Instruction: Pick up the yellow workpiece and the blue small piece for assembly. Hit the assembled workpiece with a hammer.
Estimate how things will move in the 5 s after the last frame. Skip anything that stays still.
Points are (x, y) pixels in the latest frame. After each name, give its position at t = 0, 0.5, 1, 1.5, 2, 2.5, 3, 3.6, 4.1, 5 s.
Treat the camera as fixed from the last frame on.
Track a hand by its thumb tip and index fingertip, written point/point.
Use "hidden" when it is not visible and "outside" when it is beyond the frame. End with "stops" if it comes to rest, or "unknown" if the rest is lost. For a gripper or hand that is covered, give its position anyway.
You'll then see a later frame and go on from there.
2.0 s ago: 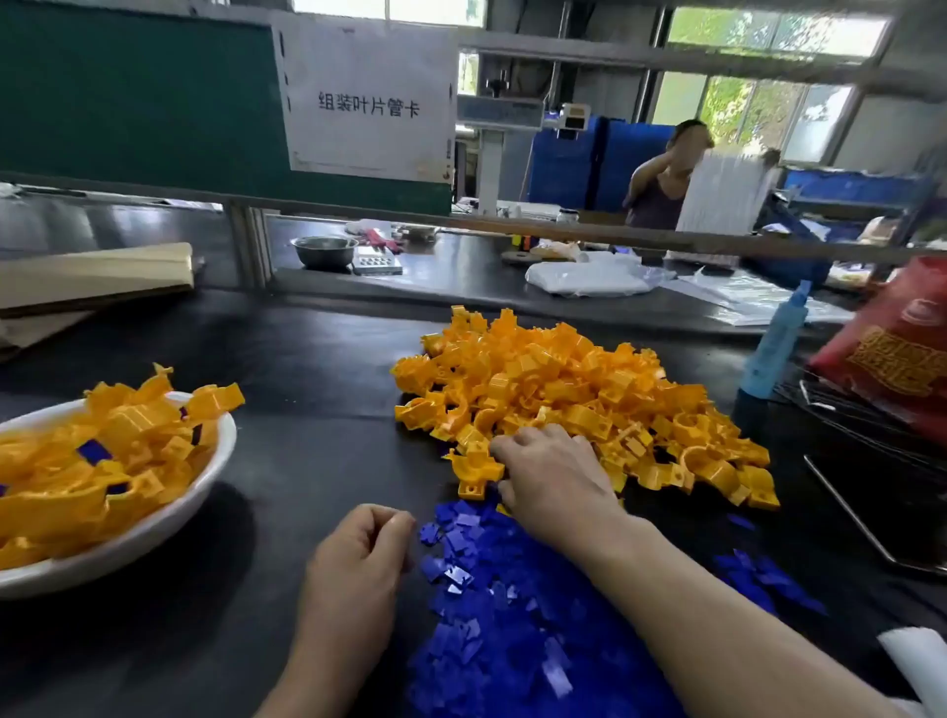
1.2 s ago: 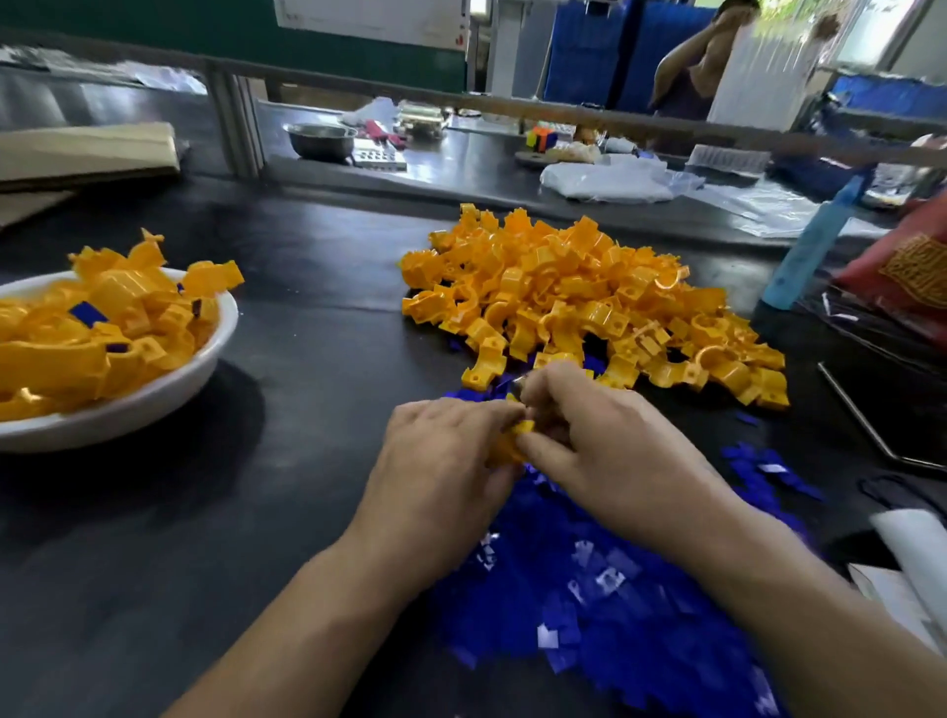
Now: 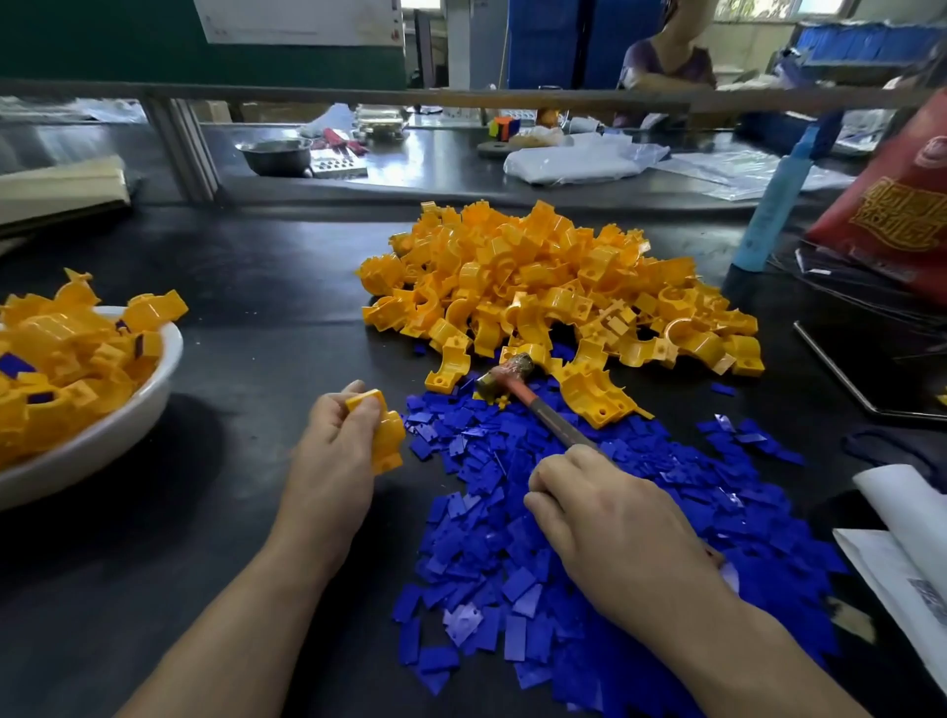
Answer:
yellow plastic pipe clamp: (380, 434) (447, 462) (469, 467) (508, 495) (513, 509) (507, 517) (507, 525) (394, 484) (375, 462) (363, 453)
small blue plastic tab: hidden hidden hidden (527, 448) (515, 462) (512, 469) (506, 479) (408, 457) (395, 448) (385, 437)
small hammer with gray and orange handle: (570, 432) (570, 432) (570, 432) (570, 432) (570, 432) (570, 432) (570, 432) (584, 447) (581, 387) (455, 451)
left hand: (367, 389)/(379, 392) (420, 413)/(450, 413) (444, 421)/(464, 433) (520, 470)/(494, 444) (508, 472)/(512, 442) (495, 471)/(519, 438) (489, 466)/(524, 449) (392, 438)/(389, 454) (394, 466)/(370, 436) (383, 453)/(356, 422)
right hand: (519, 486)/(526, 492) (535, 477)/(540, 477) (552, 456)/(558, 469) (530, 451)/(526, 443) (522, 466)/(508, 453) (526, 474)/(509, 437) (512, 473)/(505, 465) (591, 467)/(609, 433) (610, 425)/(596, 446) (492, 489)/(470, 435)

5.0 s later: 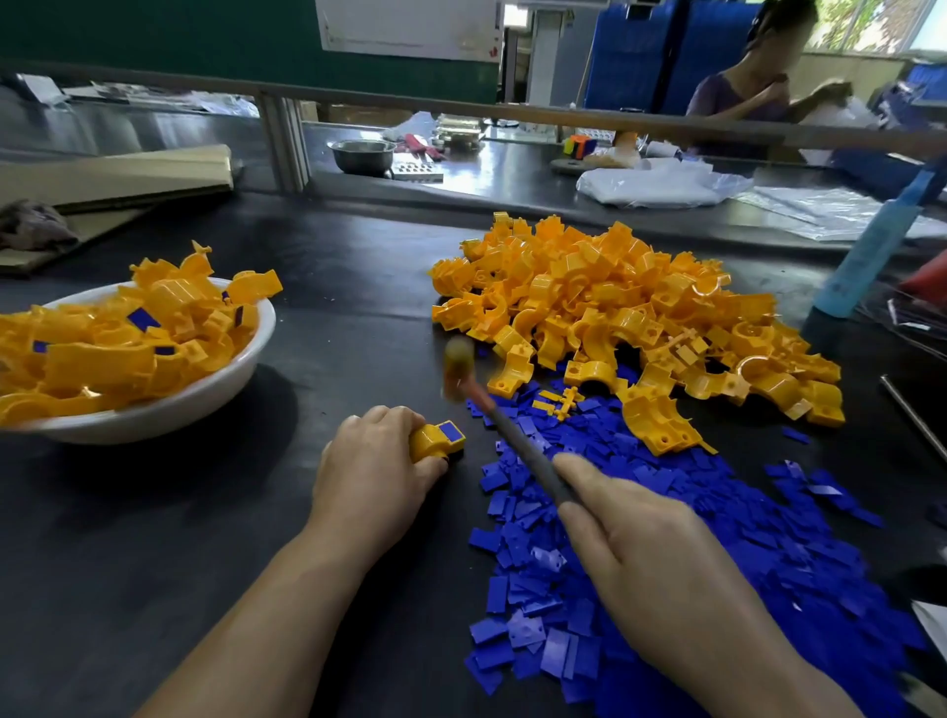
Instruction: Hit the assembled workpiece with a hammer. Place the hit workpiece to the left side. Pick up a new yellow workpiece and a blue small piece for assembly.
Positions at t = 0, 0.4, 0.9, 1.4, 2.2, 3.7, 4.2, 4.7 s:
yellow plastic pipe clamp: (429, 443) (428, 441) (348, 412) (172, 402) (214, 422) stops
small blue plastic tab: (450, 431) (449, 430) (366, 394) (191, 389) (241, 404) stops
small hammer with gray and orange handle: (530, 452) (586, 434) (685, 440) (693, 418) (736, 473) stops
yellow plastic sprue scrap: (558, 401) (558, 401) (558, 401) (558, 401) (545, 401) (648, 427) outside outside
yellow plastic pipe clamp: (590, 373) (590, 373) (590, 373) (590, 373) (590, 373) (590, 373) (590, 373) (578, 391)
left hand: (443, 446)/(421, 413) (442, 446)/(420, 413) (372, 414)/(341, 403) (203, 420)/(167, 417) (502, 481)/(473, 442) (485, 464)/(471, 453) (490, 460)/(473, 447) (492, 460)/(477, 437)
right hand: (558, 495)/(541, 440) (611, 479)/(601, 444) (713, 510)/(719, 495) (650, 470)/(649, 450) (569, 396)/(539, 377) (671, 436)/(645, 426) outside (592, 383)/(556, 357)

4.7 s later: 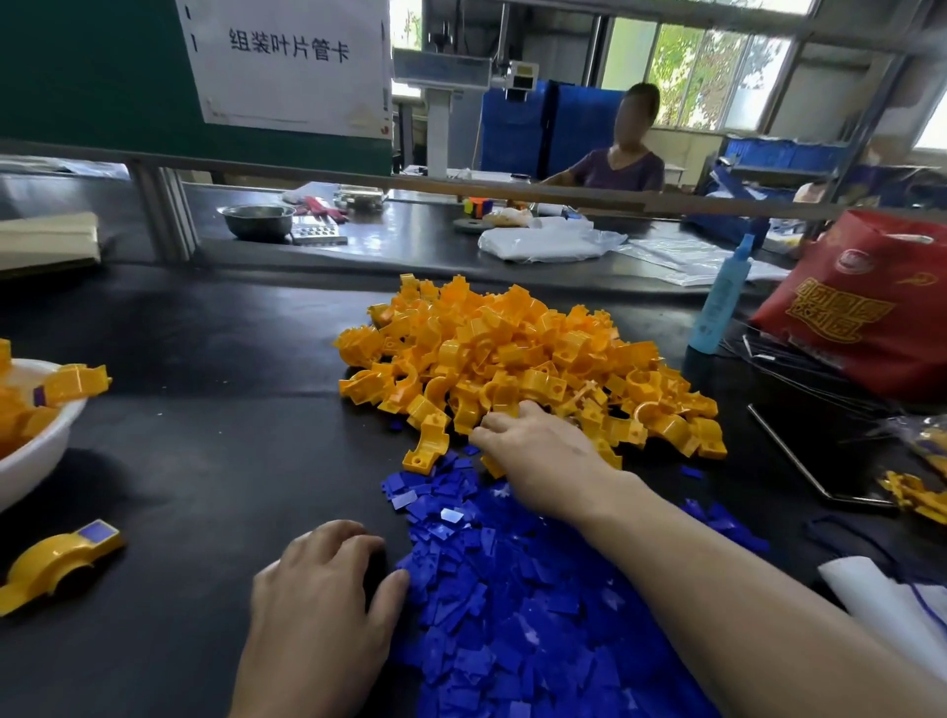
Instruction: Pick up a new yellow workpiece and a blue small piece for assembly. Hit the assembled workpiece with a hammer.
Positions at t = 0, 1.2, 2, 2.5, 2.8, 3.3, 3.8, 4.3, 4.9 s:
small hammer with gray and orange handle: (640, 556) (640, 556) (640, 556) (640, 556) (640, 556) (640, 556) (640, 556) (611, 510) (571, 484)
yellow plastic pipe clamp: (494, 460) (407, 596) (463, 612) (470, 616) (497, 639) (506, 656) (511, 677) (347, 580) (342, 568)
small blue plastic tab: hidden hidden hidden (560, 588) (524, 632) (525, 639) (522, 655) (368, 570) (364, 566)
left hand: (411, 553)/(395, 526) (423, 567)/(417, 528) (461, 575)/(458, 534) (465, 584)/(459, 543) (489, 610)/(483, 550) (491, 592)/(491, 558) (485, 598)/(494, 573) (341, 516)/(361, 516) (363, 557)/(336, 520)
right hand: (507, 450)/(470, 426) (496, 620)/(509, 573) (531, 553)/(521, 560) (532, 553)/(530, 521) (507, 577)/(494, 573) (498, 582)/(489, 555) (511, 598)/(488, 564) (618, 539)/(641, 487) (571, 553)/(561, 518)

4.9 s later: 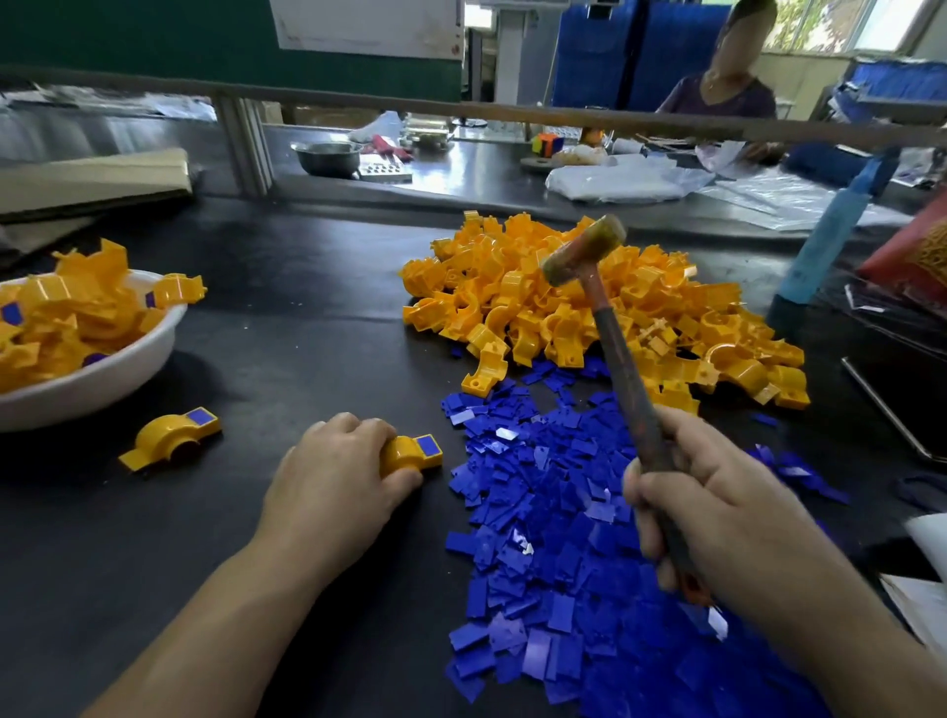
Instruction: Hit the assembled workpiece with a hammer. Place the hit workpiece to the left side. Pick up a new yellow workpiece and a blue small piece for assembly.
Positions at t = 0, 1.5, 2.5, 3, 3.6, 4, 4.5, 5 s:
small hammer with gray and orange handle: (633, 400) (595, 425) (679, 433) (747, 481) stops
yellow plastic pipe clamp: (405, 454) (398, 453) (175, 461) stops
small blue plastic tab: (428, 446) (415, 439) (169, 436) stops
yellow plastic pipe clamp: (485, 372) (485, 372) (485, 372) (475, 377) (529, 403) (549, 430) (502, 484) (495, 477)
left hand: (423, 459)/(399, 426) (433, 450)/(390, 374) (410, 445)/(384, 398) (377, 421)/(327, 400) (465, 441)/(457, 393) (550, 446)/(554, 414) (512, 459)/(511, 446) (502, 461)/(498, 442)
right hand: (628, 464)/(621, 424) (634, 463)/(622, 406) (682, 451)/(679, 419) (501, 387)/(461, 356) (530, 415)/(535, 432) (545, 452)/(533, 456) (561, 519)/(567, 497) (536, 525)/(548, 502)

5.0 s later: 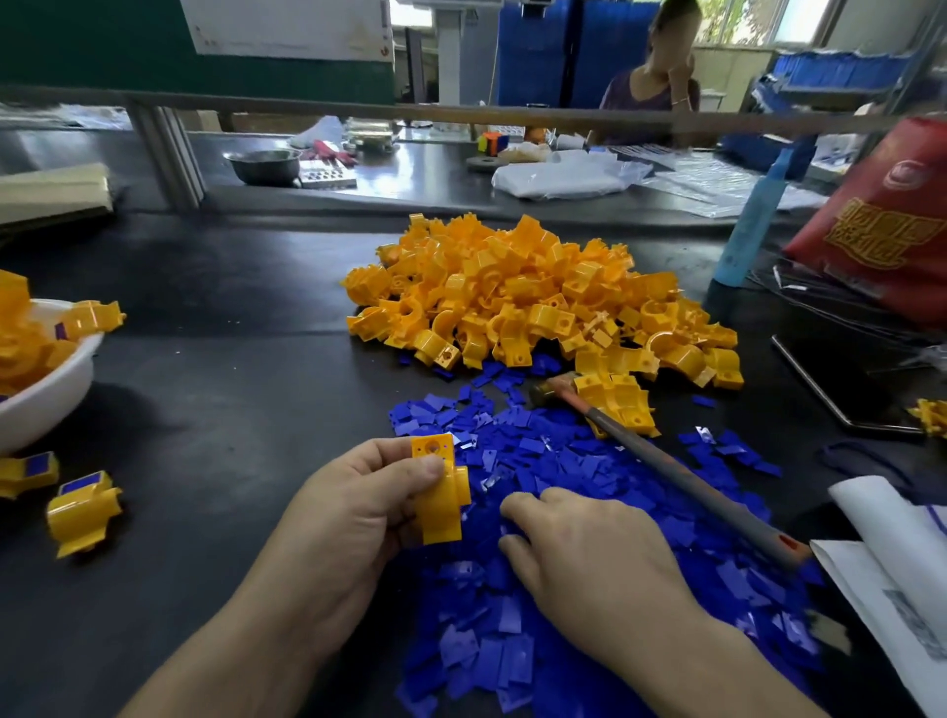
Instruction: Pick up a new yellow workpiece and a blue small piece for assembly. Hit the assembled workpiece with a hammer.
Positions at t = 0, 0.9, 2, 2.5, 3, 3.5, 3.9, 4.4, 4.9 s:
small hammer with gray and orange handle: (669, 468) (669, 468) (669, 468) (669, 468) (626, 441) (585, 387) (424, 493) (411, 501) (421, 445)
yellow plastic pipe clamp: (438, 489) (473, 512) (492, 531) (492, 521) (339, 455) (338, 467) stops
small blue plastic tab: hidden (524, 468) (494, 481) (496, 473) (351, 437) (352, 455) stops
left hand: (442, 473)/(441, 452) (485, 499)/(476, 463) (505, 485)/(497, 477) (495, 482)/(497, 448) (353, 471)/(342, 444) (346, 470)/(325, 438) (348, 469)/(326, 437) (343, 468)/(324, 438) (342, 465)/(319, 432)
right hand: (483, 532)/(496, 507) (527, 475)/(518, 457) (512, 495)/(488, 456) (516, 489)/(496, 451) (618, 460)/(644, 406) (600, 439)/(583, 397) (456, 518)/(438, 451) (441, 511)/(421, 460) (460, 486)/(434, 473)

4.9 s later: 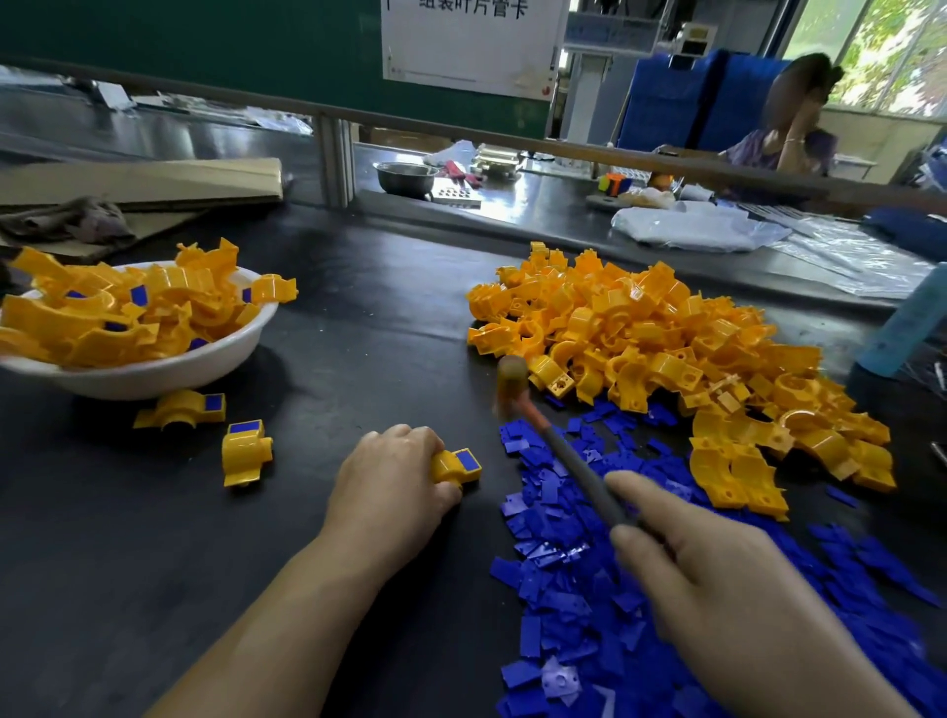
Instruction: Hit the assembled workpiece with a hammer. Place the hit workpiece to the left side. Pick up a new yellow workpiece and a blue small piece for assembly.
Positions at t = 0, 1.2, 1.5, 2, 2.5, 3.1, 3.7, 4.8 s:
small hammer with gray and orange handle: (580, 471) (854, 581) stops
yellow plastic pipe clamp: (453, 466) (260, 395) stops
yellow plastic pipe clamp: (718, 477) (716, 458) (715, 455) (565, 488) (514, 482) (572, 542) (599, 559) (595, 563)
left hand: (458, 467)/(441, 431) (406, 387)/(430, 410) (502, 435)/(502, 418) (576, 506)/(574, 481) (523, 451)/(526, 446) (599, 529)/(589, 492) (629, 538)/(618, 501) (613, 531)/(621, 502)
right hand: (602, 520)/(584, 500) (707, 489)/(683, 454) (727, 441)/(704, 419) outside/(563, 588) (573, 618)/(573, 584) (640, 501)/(648, 510) (626, 527)/(621, 526) (615, 532)/(624, 507)

